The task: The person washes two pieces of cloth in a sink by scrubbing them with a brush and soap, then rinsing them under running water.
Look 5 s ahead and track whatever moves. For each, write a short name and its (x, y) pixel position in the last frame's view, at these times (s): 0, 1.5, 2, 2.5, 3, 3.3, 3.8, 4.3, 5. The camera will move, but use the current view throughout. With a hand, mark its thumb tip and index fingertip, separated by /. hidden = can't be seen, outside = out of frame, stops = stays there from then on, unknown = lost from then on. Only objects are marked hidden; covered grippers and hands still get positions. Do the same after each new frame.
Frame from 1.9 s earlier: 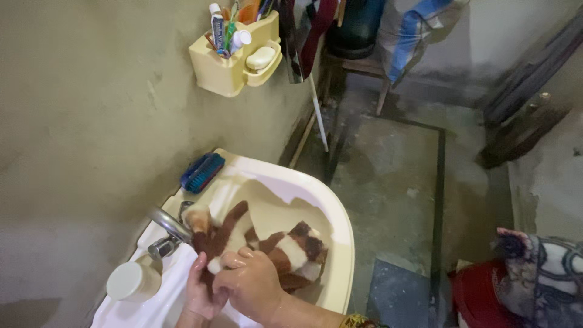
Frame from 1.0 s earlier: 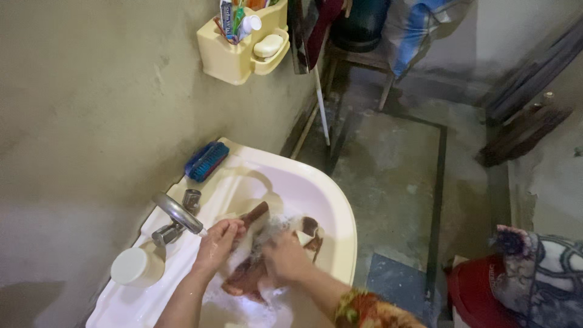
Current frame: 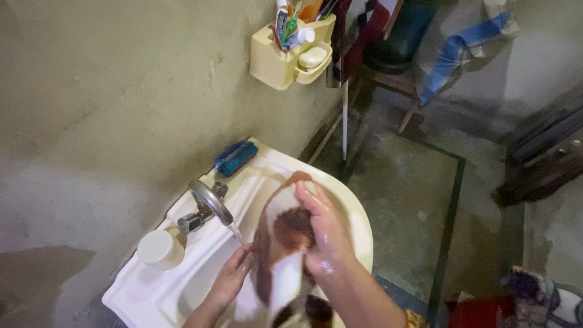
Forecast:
brown and white patterned cloth: (285, 242) (268, 245) (270, 242) (272, 232) (271, 234) (288, 213) (283, 230) (285, 235) (289, 237)
left hand: (252, 256)/(255, 246) (256, 238)/(249, 221) (242, 262)/(239, 245) (242, 286)/(244, 276) (261, 256)/(264, 251) (232, 218)/(229, 215) (248, 243)/(252, 216) (249, 210)/(248, 212) (249, 227)/(251, 226)
right hand: (300, 188)/(299, 182) (256, 293)/(263, 246) (253, 221)/(239, 229) (253, 236)/(255, 223) (286, 225)/(287, 203) (320, 220)/(318, 203) (297, 280)/(299, 277) (298, 281)/(302, 279) (302, 273)/(303, 278)

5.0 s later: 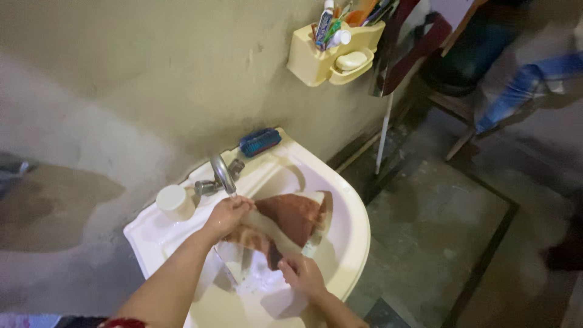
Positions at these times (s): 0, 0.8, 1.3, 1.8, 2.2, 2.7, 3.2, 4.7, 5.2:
brown and white patterned cloth: (281, 228) (274, 238) (263, 250) (277, 250) (279, 248) (277, 256) (267, 236) (265, 252) (259, 251)
left hand: (247, 207)/(250, 207) (243, 227)/(250, 224) (250, 222)/(255, 219) (258, 216)/(262, 215) (250, 225)/(254, 224) (243, 228)/(247, 230) (244, 213)/(243, 215) (255, 234)/(258, 234) (246, 213)/(243, 207)
right hand: (282, 264)/(282, 269) (241, 256)/(247, 234) (292, 184)/(288, 189) (243, 279)/(256, 240) (251, 259)/(263, 240) (260, 247)/(267, 238) (287, 229)/(286, 211) (258, 236)/(265, 236) (271, 212)/(272, 225)

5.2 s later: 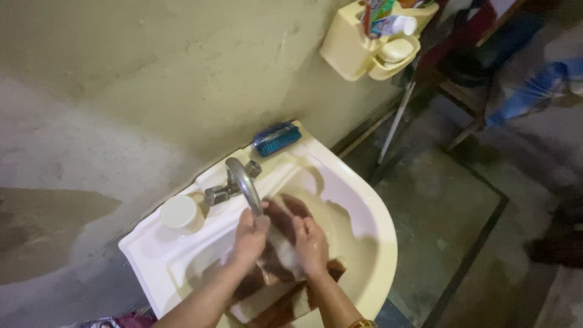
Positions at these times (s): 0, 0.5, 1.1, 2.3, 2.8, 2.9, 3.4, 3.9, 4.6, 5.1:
brown and white patterned cloth: (283, 262) (284, 255) (279, 257) (276, 259) (285, 269) (283, 269) (276, 271) (285, 261) (265, 270) (276, 264)
left hand: (267, 219)/(262, 210) (255, 234)/(260, 225) (276, 220)/(276, 217) (262, 223)/(264, 216) (248, 208)/(252, 194) (240, 210)/(249, 203) (245, 218)/(261, 229) (280, 239)/(275, 233) (217, 248)/(225, 246) (247, 241)/(251, 239)
right hand: (297, 219)/(296, 232) (259, 257)/(271, 236) (306, 238)/(316, 225) (302, 237)/(309, 221) (247, 230)/(269, 202) (237, 232)/(252, 204) (254, 219)/(259, 224) (305, 227)/(305, 223) (259, 227)/(254, 227) (298, 225)/(285, 225)

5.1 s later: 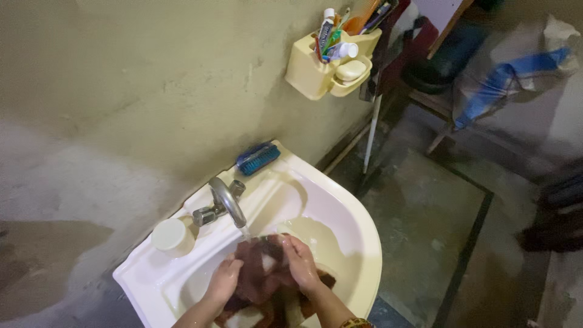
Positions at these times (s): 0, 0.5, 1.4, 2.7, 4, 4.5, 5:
brown and white patterned cloth: (267, 281) (268, 274) (258, 271) (270, 282) (266, 287) (263, 284) (256, 269)
left hand: (237, 262)/(241, 261) (241, 252)/(238, 237) (218, 256)/(213, 253) (262, 242)/(257, 236) (270, 228)/(266, 229) (242, 256)/(236, 238) (221, 249)/(214, 242)
right hand: (282, 238)/(271, 241) (285, 252)/(294, 235) (271, 237)/(267, 232) (300, 231)/(305, 226) (273, 250)/(270, 233) (272, 253)/(258, 237) (266, 223)/(253, 210)

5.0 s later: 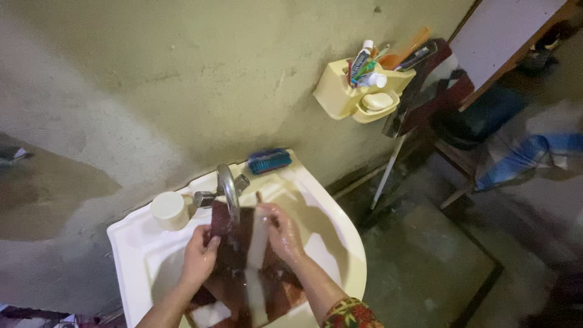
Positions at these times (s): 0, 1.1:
brown and white patterned cloth: (244, 266) (246, 279)
left hand: (217, 238)/(212, 230) (223, 268)/(220, 256)
right hand: (265, 224)/(257, 208) (237, 242)/(243, 242)

